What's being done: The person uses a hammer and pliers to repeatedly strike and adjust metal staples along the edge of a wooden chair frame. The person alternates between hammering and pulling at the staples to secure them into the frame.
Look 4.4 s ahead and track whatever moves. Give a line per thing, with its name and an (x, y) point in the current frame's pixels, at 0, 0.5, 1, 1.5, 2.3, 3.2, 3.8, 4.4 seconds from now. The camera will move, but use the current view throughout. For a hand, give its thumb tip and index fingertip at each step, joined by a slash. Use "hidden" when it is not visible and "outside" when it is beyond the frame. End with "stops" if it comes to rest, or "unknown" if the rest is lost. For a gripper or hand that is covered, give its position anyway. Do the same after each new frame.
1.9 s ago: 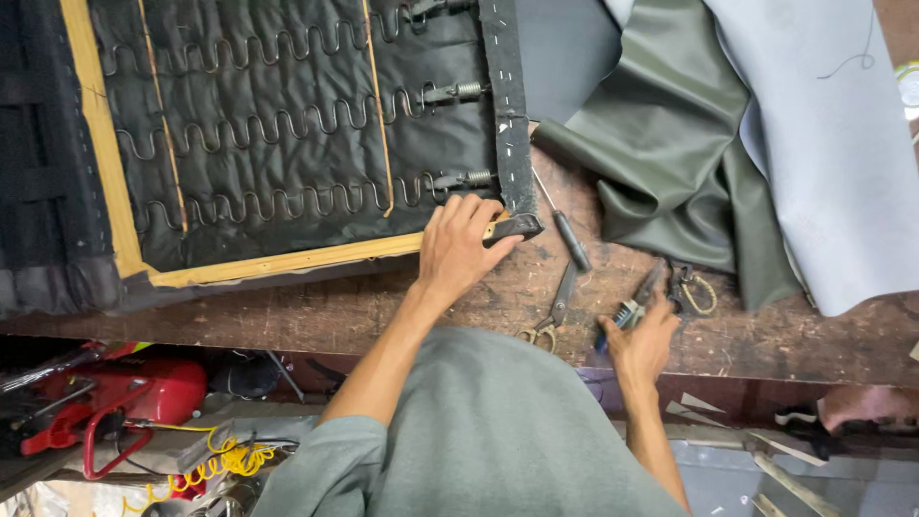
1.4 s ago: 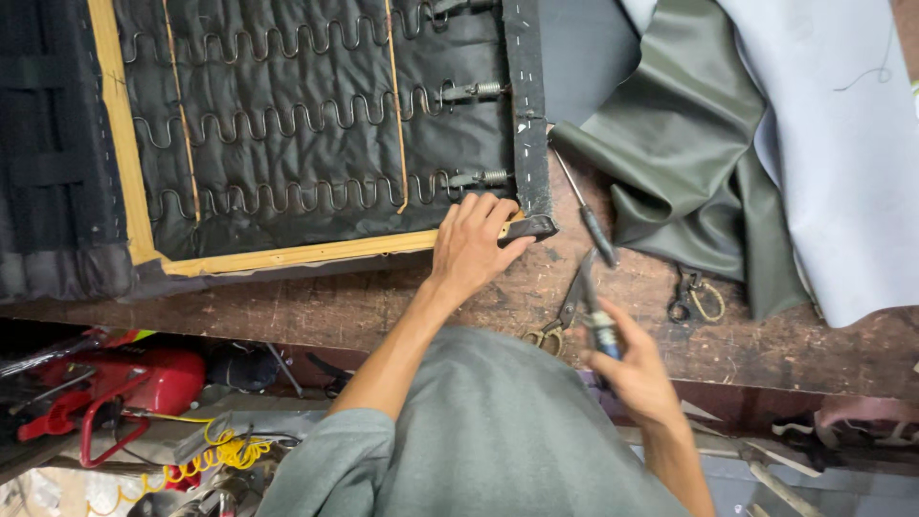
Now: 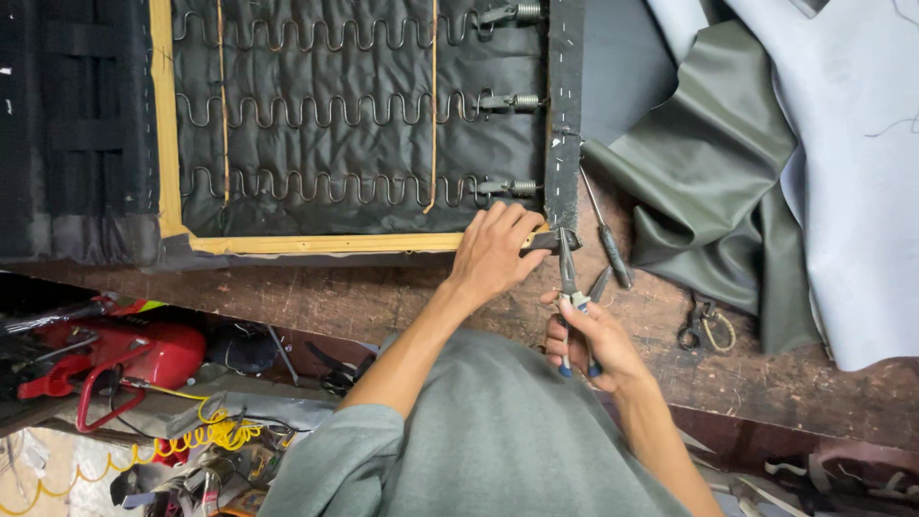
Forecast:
needle-nose pliers with blue-grey handles: (574, 299) (585, 307) (578, 309) (586, 343) (590, 329) (571, 305) (578, 316) (580, 306)
left hand: (544, 257)/(540, 225) (546, 258)/(542, 225) (544, 256)/(540, 223) (541, 255)/(539, 223) (541, 275)/(547, 263) (536, 272)/(542, 258) (549, 242)/(536, 233) (545, 240)/(539, 234)
right hand: (564, 308)/(548, 305) (567, 307)/(575, 288) (565, 325)/(556, 300) (573, 357)/(579, 327) (579, 355)/(575, 316) (548, 307)/(555, 315) (559, 335)/(556, 311) (563, 324)/(553, 303)

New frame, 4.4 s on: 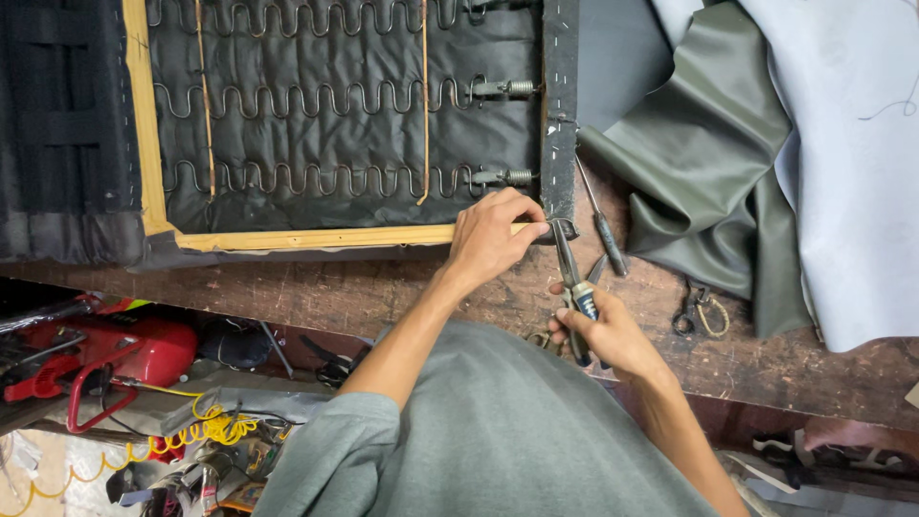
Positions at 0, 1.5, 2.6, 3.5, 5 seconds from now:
needle-nose pliers with blue-grey handles: (579, 292) (576, 291) (571, 288) (612, 320) (547, 292)
left hand: (543, 226)/(537, 220) (547, 225)/(541, 221) (550, 228)/(549, 219) (548, 230)/(548, 222) (524, 218)/(524, 219)
right hand: (563, 309)/(552, 289) (554, 311)/(549, 306) (552, 298)/(556, 275) (611, 339)/(606, 324) (527, 286)/(539, 301)

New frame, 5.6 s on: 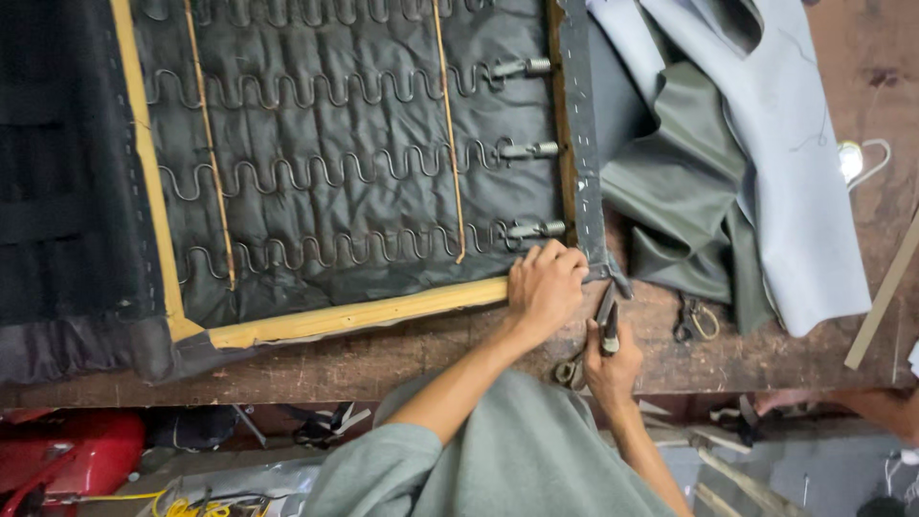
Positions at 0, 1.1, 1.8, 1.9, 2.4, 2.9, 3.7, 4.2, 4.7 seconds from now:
needle-nose pliers with blue-grey handles: (609, 336) (624, 340) (620, 343) (619, 342) (613, 346) (599, 342) (600, 344) (614, 369) (606, 345)
right hand: (589, 322)/(599, 326) (612, 363)/(607, 338) (601, 357)/(599, 337) (598, 352)/(599, 335) (614, 342)/(597, 346) (575, 333)/(577, 346) (593, 345)/(575, 349) (599, 381)/(599, 361) (586, 357)/(585, 343)

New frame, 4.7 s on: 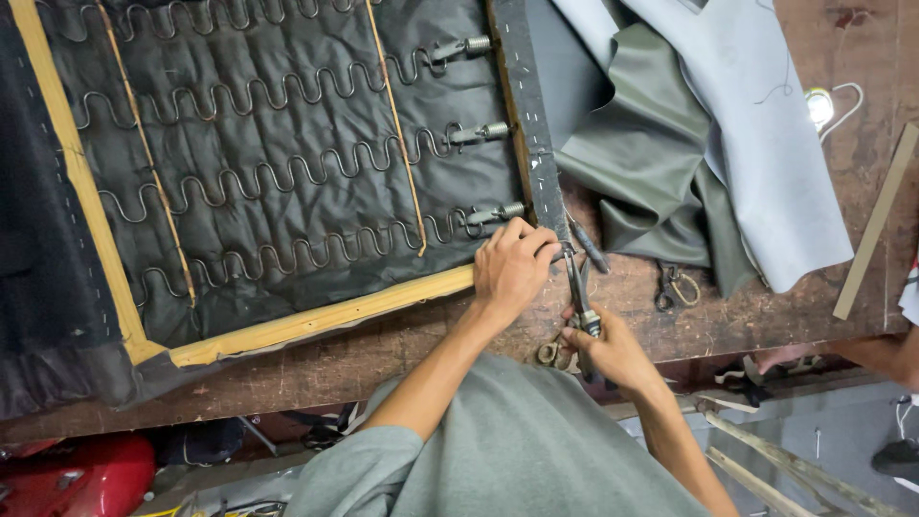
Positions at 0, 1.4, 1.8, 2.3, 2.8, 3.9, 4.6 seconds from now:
needle-nose pliers with blue-grey handles: (583, 316) (570, 306) (577, 299) (573, 301) (572, 313) (603, 333) (582, 336)
left hand: (556, 245)/(552, 239) (554, 241)/(550, 239) (552, 243)/(551, 241) (558, 250)/(556, 243) (556, 247)/(554, 246) (557, 290)/(562, 273) (569, 322)/(591, 305)
right hand: (564, 330)/(562, 316) (570, 300)/(563, 316) (556, 290)/(555, 308) (550, 295)/(555, 301) (551, 312)/(553, 322) (583, 340)/(591, 335) (573, 347)/(578, 314)

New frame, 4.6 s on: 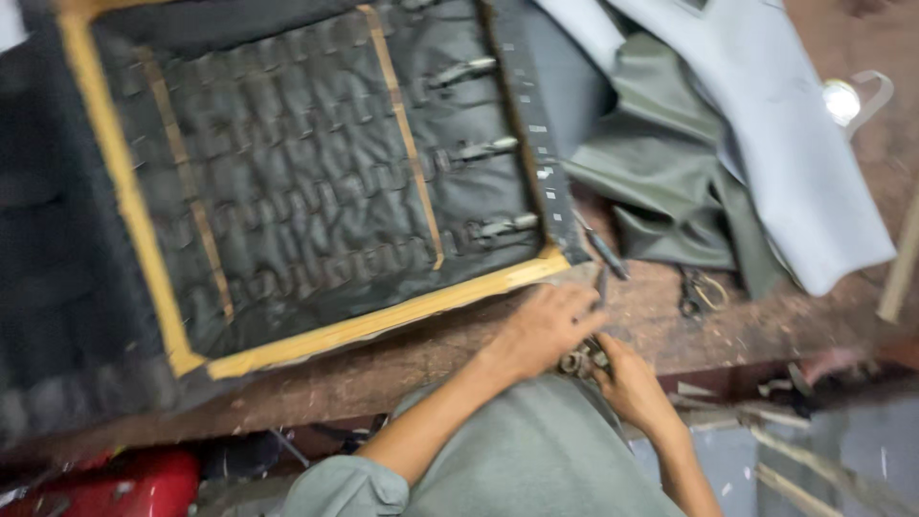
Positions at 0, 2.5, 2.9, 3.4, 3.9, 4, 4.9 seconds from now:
needle-nose pliers with blue-grey handles: (597, 352) hidden (502, 212) (495, 207) (492, 212) (490, 215) (472, 228)
left hand: (576, 333)/(597, 316) (509, 308)/(491, 290) (347, 242)/(295, 214) (337, 251)/(266, 220) (332, 251)/(261, 218) (331, 252)/(261, 219) (319, 251)/(246, 215)

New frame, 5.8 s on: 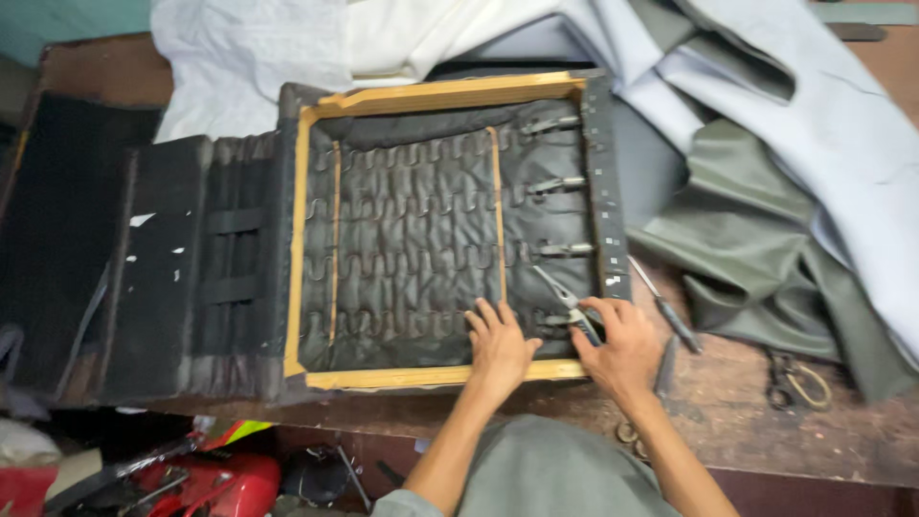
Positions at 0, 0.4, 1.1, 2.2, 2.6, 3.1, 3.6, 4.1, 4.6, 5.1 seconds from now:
needle-nose pliers with blue-grey handles: (572, 306) (715, 337) (742, 396) hidden hidden (742, 351) (742, 351) (735, 352) (810, 365) (894, 294)
long screwdriver with dark handle: (666, 310) (666, 310) (666, 310) (689, 313) (681, 313) (835, 392) (817, 384) (807, 375) (803, 366) (797, 346)
left hand: (538, 342)/(498, 301) (542, 341)/(507, 301) (682, 422)/(692, 412) (635, 403)/(643, 375) (642, 404)/(644, 384) (810, 429)/(845, 399) (810, 403)/(838, 377) (800, 402)/(827, 370) (803, 399)/(826, 369) (806, 390)/(816, 355)
right hand: (576, 328)/(587, 305) (693, 355)/(715, 332) (719, 413)/(744, 396) (708, 351)/(719, 332) (690, 337)/(696, 323) (852, 429)/(875, 423) (785, 444)/(808, 427) (740, 435)/(750, 427) (816, 450)/(813, 446) outside

